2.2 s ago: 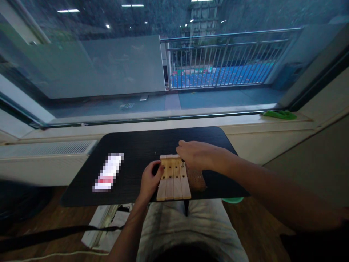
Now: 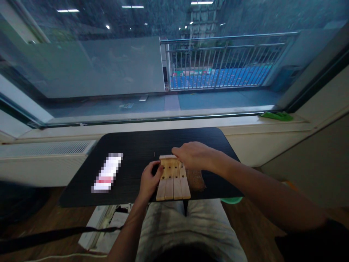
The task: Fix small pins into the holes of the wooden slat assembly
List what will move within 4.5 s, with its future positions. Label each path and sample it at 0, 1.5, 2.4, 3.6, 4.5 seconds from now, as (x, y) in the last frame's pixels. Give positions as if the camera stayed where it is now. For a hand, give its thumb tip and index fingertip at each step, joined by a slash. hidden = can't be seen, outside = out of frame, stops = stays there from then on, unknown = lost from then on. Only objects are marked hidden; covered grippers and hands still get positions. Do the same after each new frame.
small black-handled screwdriver: (182, 162) (210, 170) (203, 166) (187, 159) (211, 171)
right hand: (179, 159)/(176, 158) (211, 157)/(213, 164) (207, 162)/(206, 165) (185, 162)/(187, 164) (183, 160)/(182, 156)

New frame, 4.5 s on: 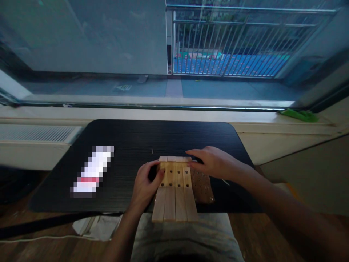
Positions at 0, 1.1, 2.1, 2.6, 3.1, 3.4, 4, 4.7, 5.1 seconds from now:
small black-handled screwdriver: (224, 180) hidden (211, 157) (200, 159) (194, 166) (187, 167) stops
right hand: (188, 163)/(186, 157) (188, 165)/(189, 162) (196, 154)/(203, 159) (187, 158)/(193, 163) (185, 165)/(192, 167) (187, 167)/(187, 164) (188, 170)/(182, 169) (190, 166)/(186, 166) (189, 168)/(189, 166)

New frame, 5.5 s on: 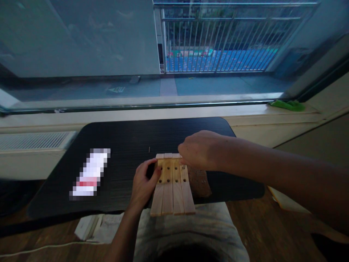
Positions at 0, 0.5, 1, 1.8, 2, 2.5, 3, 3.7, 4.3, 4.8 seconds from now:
right hand: (184, 161)/(187, 159) (181, 157)/(185, 155) (184, 158)/(181, 158) (183, 162)/(182, 161) (182, 163)/(182, 162) (182, 162)/(184, 161) (181, 159)/(186, 162) (183, 160)/(174, 159) stops

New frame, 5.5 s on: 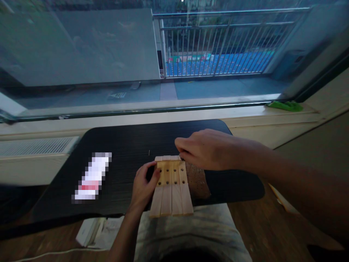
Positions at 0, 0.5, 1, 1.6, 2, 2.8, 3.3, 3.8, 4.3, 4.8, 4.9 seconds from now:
small black-handled screwdriver: (183, 158) (188, 160) (182, 163) (183, 163) (183, 164) (182, 163) (182, 163) (182, 168) stops
right hand: (180, 155)/(182, 155) (185, 159)/(187, 161) (187, 162)/(181, 162) (184, 162)/(184, 165) (186, 164)/(183, 168) (186, 164)/(184, 164) (182, 165)/(186, 162) (178, 162)/(180, 163) (186, 169)/(179, 164) stops

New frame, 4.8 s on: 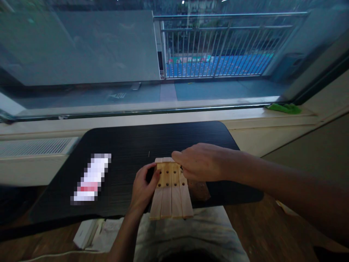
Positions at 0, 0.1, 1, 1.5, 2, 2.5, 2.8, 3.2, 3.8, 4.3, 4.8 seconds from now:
small black-handled screwdriver: (182, 167) (182, 167) (182, 165) (182, 165) (182, 165) (183, 165) (184, 161) (183, 159) (174, 162) stops
left hand: (157, 171)/(156, 165) (157, 171)/(156, 166) (157, 171)/(157, 166) (157, 171)/(156, 166) (157, 171)/(156, 166) (157, 171)/(156, 166) (151, 165)/(152, 160) (188, 166)/(181, 158) (183, 164)/(178, 161) (182, 163)/(177, 161) (180, 161)/(178, 160)
right hand: (184, 170)/(179, 165) (183, 169)/(179, 165) (183, 163)/(178, 162) (181, 169)/(178, 167) (178, 168)/(180, 163) (176, 168)/(180, 162) (182, 164)/(180, 161) (181, 167)/(179, 166) (201, 167)/(198, 159) (198, 171)/(194, 161) (197, 171)/(193, 161)

